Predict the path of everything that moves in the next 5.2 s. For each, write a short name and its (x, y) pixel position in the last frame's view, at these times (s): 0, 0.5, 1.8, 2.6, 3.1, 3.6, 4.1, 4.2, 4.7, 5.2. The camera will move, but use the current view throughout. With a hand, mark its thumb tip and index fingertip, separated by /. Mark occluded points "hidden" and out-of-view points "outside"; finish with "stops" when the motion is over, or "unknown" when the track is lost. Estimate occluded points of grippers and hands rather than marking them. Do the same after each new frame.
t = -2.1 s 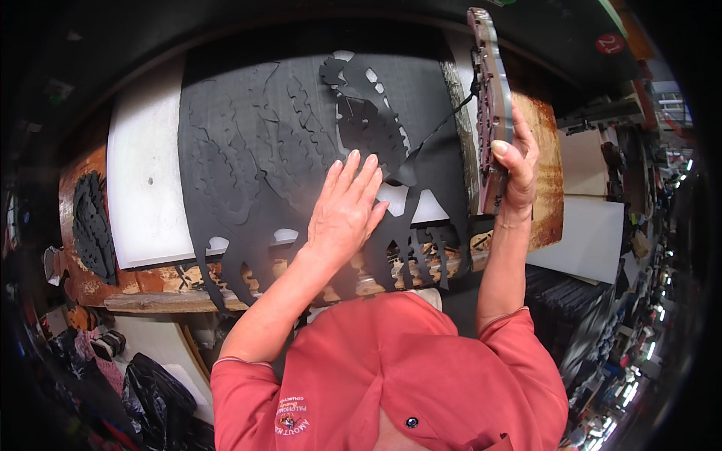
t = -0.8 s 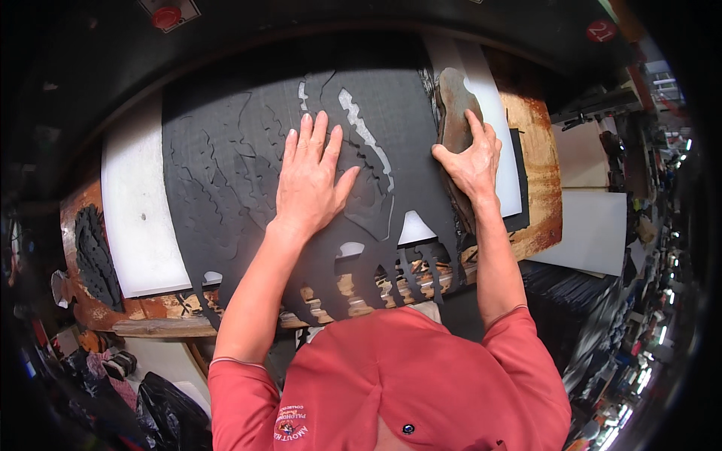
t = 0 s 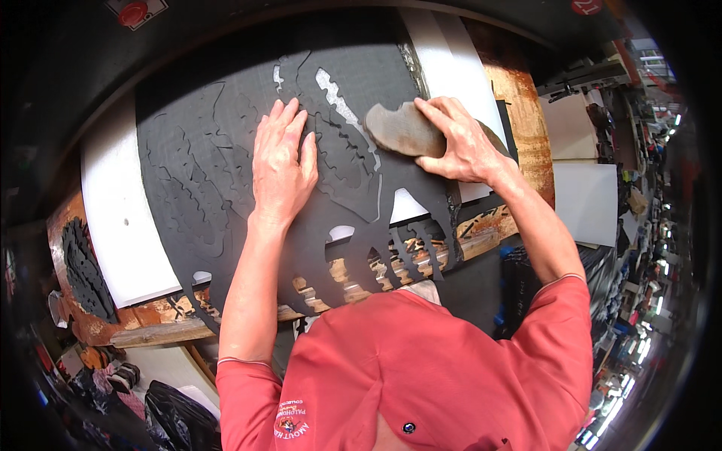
sole-shaped metal cutting die: (432, 133) (459, 172) (417, 112) (388, 99) (387, 102) (405, 132) hidden hidden hidden hidden
large black material sheet: (288, 169) (288, 169) (288, 169) (288, 169) (288, 169) (293, 196) (315, 227) (317, 230) (308, 226) (290, 195)
sliding wooden table with white cutting board: (299, 192) (299, 192) (299, 192) (299, 192) (299, 192) (309, 195) (327, 206) (327, 204) (314, 203) (285, 193)
left hand: (306, 137)/(304, 111) (320, 144)/(311, 108) unknown
right hand: (427, 162)/(419, 100) (439, 190)/(486, 152) (402, 132)/(423, 74) (396, 169)/(423, 126) (396, 166)/(421, 127) (420, 141)/(437, 117) (476, 177)/(474, 175) (456, 197)/(457, 197) (449, 194)/(448, 194) (459, 197)/(457, 196)

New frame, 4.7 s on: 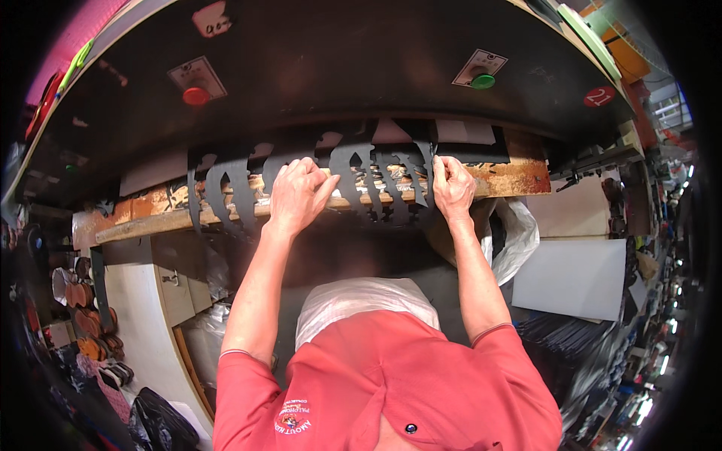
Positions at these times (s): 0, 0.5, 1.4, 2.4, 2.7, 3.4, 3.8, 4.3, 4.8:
sole-shaped metal cutting die: hidden hidden (399, 79) (409, 72) (399, 70) (486, 80) (453, 95) (461, 107) (461, 107)
large black material sheet: (310, 158) (307, 137) (303, 124) stops
bunch of black notched cutouts: hidden hidden hidden hidden (379, 64) (366, 85) (367, 78) (355, 67) (355, 80)
sliding wooden table with white cutting board: (322, 169) (299, 159) (305, 147) stops
left hand: (334, 181)/(321, 185) (343, 189)/(332, 192) (347, 123)/(344, 112) (364, 29)/(370, 46) (370, 20)/(386, 35) (327, 46)/(342, 56) (329, 47)/(345, 55) (327, 49)/(343, 57) (346, 71)/(345, 68)
right hand: (437, 160)/(437, 163) (448, 168)/(447, 172) (382, 100)/(409, 75) (404, 64)/(408, 53) (392, 71)/(402, 52) (469, 82)/(488, 58) (435, 96)/(443, 74) (346, 72)/(345, 68) (353, 56)/(357, 66)

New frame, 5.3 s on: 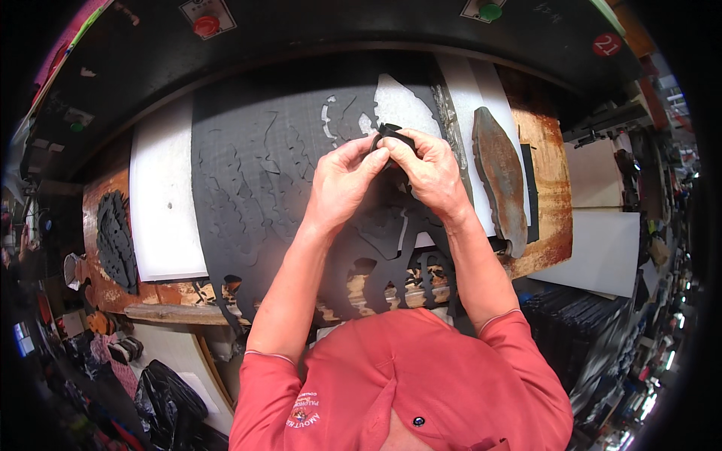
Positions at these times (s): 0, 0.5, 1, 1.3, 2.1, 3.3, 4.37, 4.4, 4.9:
bunch of black notched cutouts: (390, 163) (409, 160) (399, 151) (400, 154) (514, 123) (222, 220) (226, 200) stops
left hand: (382, 152)/(381, 139) (358, 134)/(368, 123) (371, 139)/(383, 117) (379, 149)/(382, 127) (338, 156)/(340, 139) (217, 267)/(226, 263) (202, 267)/(195, 255) (205, 269)/(198, 256) (253, 241)/(247, 228)
right hand: (386, 143)/(380, 143) (433, 131)/(438, 134) (383, 166)/(403, 135) (386, 185)/(401, 156) (552, 100)/(546, 114) (263, 239)/(246, 236) (259, 234)/(266, 225) (260, 233)/(267, 225) (260, 221)/(265, 220)

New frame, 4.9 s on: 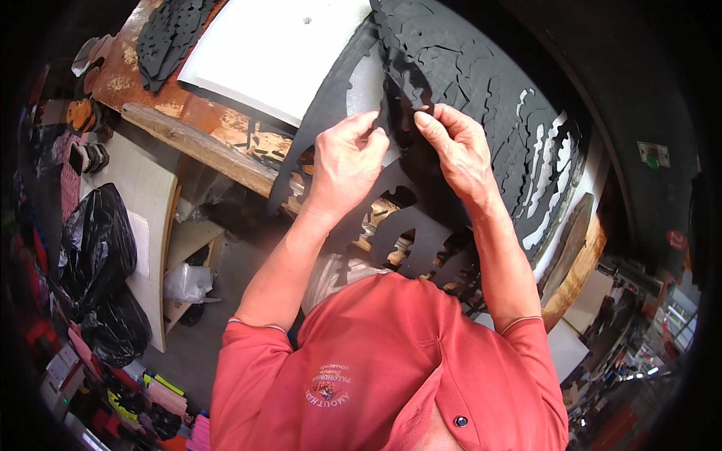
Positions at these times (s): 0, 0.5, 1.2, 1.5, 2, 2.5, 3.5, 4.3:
bunch of black notched cutouts: (404, 73) (385, 69) (392, 71) (500, 62) (602, 126) (461, 121) (450, 126) (481, 125)
left hand: (387, 131)/(382, 113) (379, 125)/(387, 110) (377, 125)/(378, 107) (334, 112)/(335, 96) (316, 116)/(310, 96) (393, 221)/(396, 203) (397, 194)/(406, 215) (482, 184)/(460, 152)
right hand: (417, 120)/(413, 123) (398, 124)/(403, 116) (400, 126)/(407, 111) (533, 84)/(523, 93) (610, 154)/(597, 159) (464, 191)/(469, 172) (443, 197)/(453, 174) (488, 178)/(485, 172)

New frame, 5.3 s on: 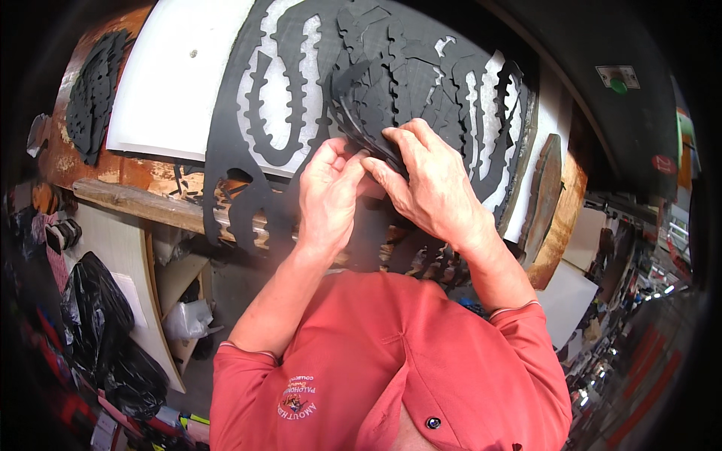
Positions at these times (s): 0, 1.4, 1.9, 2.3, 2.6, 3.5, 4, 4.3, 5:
bunch of black notched cutouts: (367, 96) (455, 126) (452, 131) (461, 123) (454, 121) (449, 107) (570, 116) (624, 172) (563, 107)
left hand: (364, 151)/(364, 142) (397, 196)/(397, 174) (424, 178)/(429, 185) (433, 194)/(421, 162) (426, 180)/(417, 148) (415, 163)/(422, 156) (393, 156)/(397, 150) (398, 163)/(388, 136) (418, 204)/(406, 179)
right hand: (382, 164)/(392, 140) (455, 200)/(459, 181) (439, 194)/(451, 183) (462, 180)/(456, 179) (454, 176)/(445, 174) (432, 175)/(445, 159) (600, 163)/(593, 176) (607, 192)/(608, 196) (576, 178)/(584, 168)

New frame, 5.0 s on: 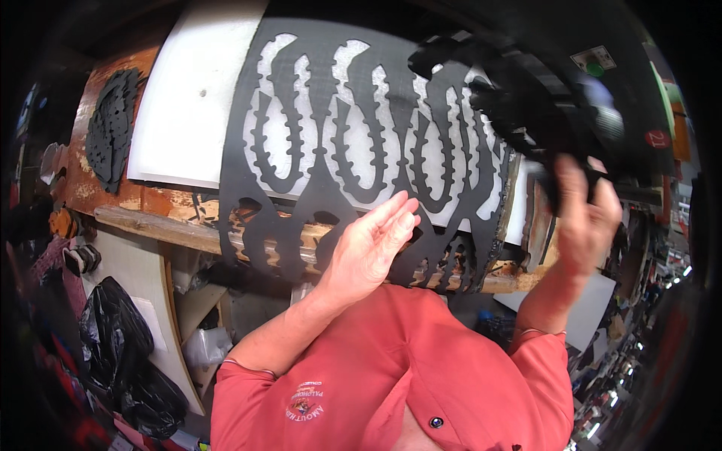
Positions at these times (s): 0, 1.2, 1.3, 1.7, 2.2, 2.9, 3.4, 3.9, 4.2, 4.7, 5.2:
sole-shaped metal cutting die: (539, 225) (539, 225) (539, 225) (539, 225) (539, 225) (539, 225) (539, 225) (539, 225) (540, 185) (542, 200) (414, 141)
large black material sheet: (369, 141) (369, 141) (369, 141) (369, 141) (369, 141) (383, 126) (382, 139) (374, 143) (376, 148) (381, 146) (354, 146)
bunch of black notched cutouts: (536, 101) (409, 193) (406, 193) (341, 155) (95, 100) (112, 122) stops
left hand: (409, 212)/(402, 193) (419, 236)/(421, 228) (416, 236)/(417, 225) (346, 204)/(359, 181) (97, 125)/(110, 115) (98, 167)/(102, 166) (331, 90)/(304, 47) (287, 191)/(262, 136) (280, 114)/(265, 76) (273, 126)/(259, 91) (268, 130)/(262, 96)
right hand: (559, 167)/(566, 156) (424, 279)/(426, 245) (411, 287)/(426, 246) (402, 272)/(405, 225) (399, 150)/(397, 147) (475, 149)/(475, 140) (461, 171)/(487, 151) (516, 230)/(534, 219) (522, 207)/(553, 189) (523, 215)/(550, 188) (481, 146)/(473, 110)

